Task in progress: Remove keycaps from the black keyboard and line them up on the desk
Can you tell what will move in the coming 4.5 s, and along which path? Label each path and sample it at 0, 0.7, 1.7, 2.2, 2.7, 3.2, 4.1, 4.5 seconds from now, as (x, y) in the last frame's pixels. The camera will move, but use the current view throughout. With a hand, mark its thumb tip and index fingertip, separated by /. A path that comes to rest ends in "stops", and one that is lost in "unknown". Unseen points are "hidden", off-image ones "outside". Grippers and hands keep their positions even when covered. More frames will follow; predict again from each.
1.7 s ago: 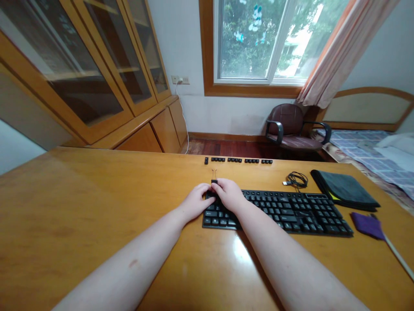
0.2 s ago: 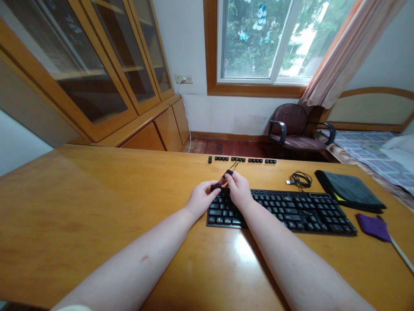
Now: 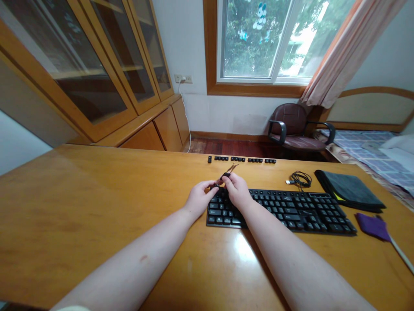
wire keycap puller with black handle: (226, 175) (226, 175) (239, 170) stops
black keycap: (213, 186) (216, 183) (216, 160) (214, 162) (212, 164) (219, 166) (215, 163) (213, 161)
left hand: (218, 189)/(219, 183) (217, 184)/(218, 180) (217, 163)/(220, 159) (215, 165)/(217, 165) (208, 163)/(215, 162) (221, 168)/(222, 166) (216, 164)/(217, 163) (214, 163)/(215, 161)
right hand: (223, 177)/(218, 182) (223, 177)/(216, 182) (238, 171)/(231, 175) stops

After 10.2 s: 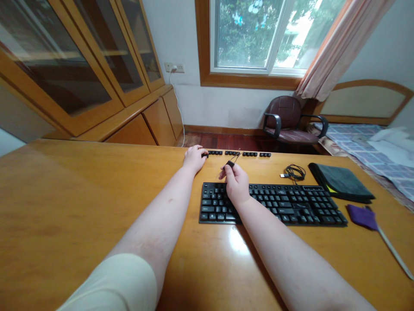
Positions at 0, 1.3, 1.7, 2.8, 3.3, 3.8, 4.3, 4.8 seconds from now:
wire keycap puller with black handle: (230, 164) (230, 164) (230, 164) (220, 168) (226, 172) (222, 173) (220, 176) (216, 185)
left hand: (206, 157)/(208, 154) (205, 157)/(207, 154) (205, 157)/(208, 153) (206, 152)/(211, 150) (216, 192)/(219, 179) (218, 192)/(219, 185) (218, 192)/(217, 189) (214, 192)/(217, 189)
right hand: (227, 166)/(221, 170) (227, 166)/(222, 170) (227, 166)/(221, 170) (217, 169)/(217, 177) (222, 175)/(223, 174) (218, 177)/(219, 175) (217, 180)/(218, 180) (214, 190)/(216, 189)

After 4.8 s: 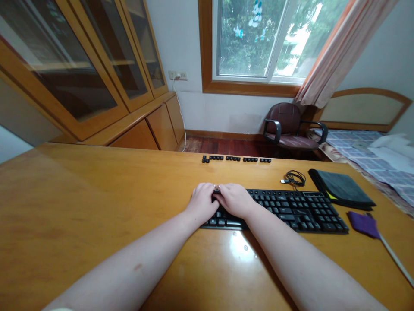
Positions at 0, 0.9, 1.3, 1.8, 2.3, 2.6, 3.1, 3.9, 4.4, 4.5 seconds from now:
wire keycap puller with black handle: (217, 190) (231, 177) (228, 180) (230, 180) (229, 180) (230, 180) (230, 181) (239, 177) stops
black keycap: hidden (214, 189) (211, 190) (209, 187) (208, 188) (209, 187) (210, 180) (206, 174) (212, 165) (212, 167)
left hand: (215, 198)/(218, 194) (220, 192)/(222, 182) (219, 191)/(220, 184) (216, 187)/(216, 180) (216, 188)/(217, 180) (216, 186)/(217, 178) (210, 179)/(209, 176) (207, 175)/(205, 169) (213, 167)/(214, 164) (214, 169)/(214, 167)
right hand: (215, 195)/(217, 194) (226, 179)/(224, 181) (222, 184)/(220, 184) (222, 183)/(218, 183) (221, 185)/(218, 185) (222, 183)/(217, 183) (222, 185)/(217, 184) (230, 177)/(227, 178) stops

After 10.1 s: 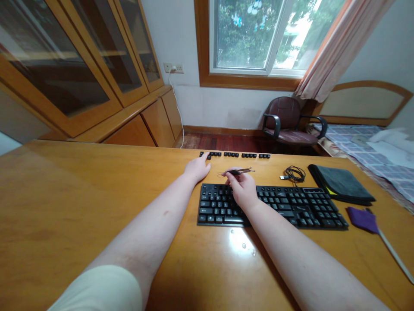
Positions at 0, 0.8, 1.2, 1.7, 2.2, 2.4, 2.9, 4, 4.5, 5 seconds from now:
wire keycap puller with black handle: (235, 172) (236, 172) (236, 172) (236, 172) (236, 172) (235, 172) (236, 173) (225, 175) (222, 179) (219, 185)
left hand: (210, 164)/(208, 152) (209, 163)/(210, 160) (209, 164)/(210, 161) (209, 164)/(210, 161) (208, 164)/(210, 161) (208, 164)/(210, 160) (208, 165)/(210, 160) (217, 186)/(219, 180) (223, 196)/(222, 189) (221, 194)/(227, 186)
right hand: (227, 174)/(224, 174) (227, 174)/(224, 175) (227, 174)/(224, 175) (227, 174)/(224, 175) (226, 174)/(224, 174) (227, 174)/(224, 175) (227, 174)/(224, 174) (223, 177)/(224, 184) (220, 182)/(220, 188) (218, 190)/(216, 187)

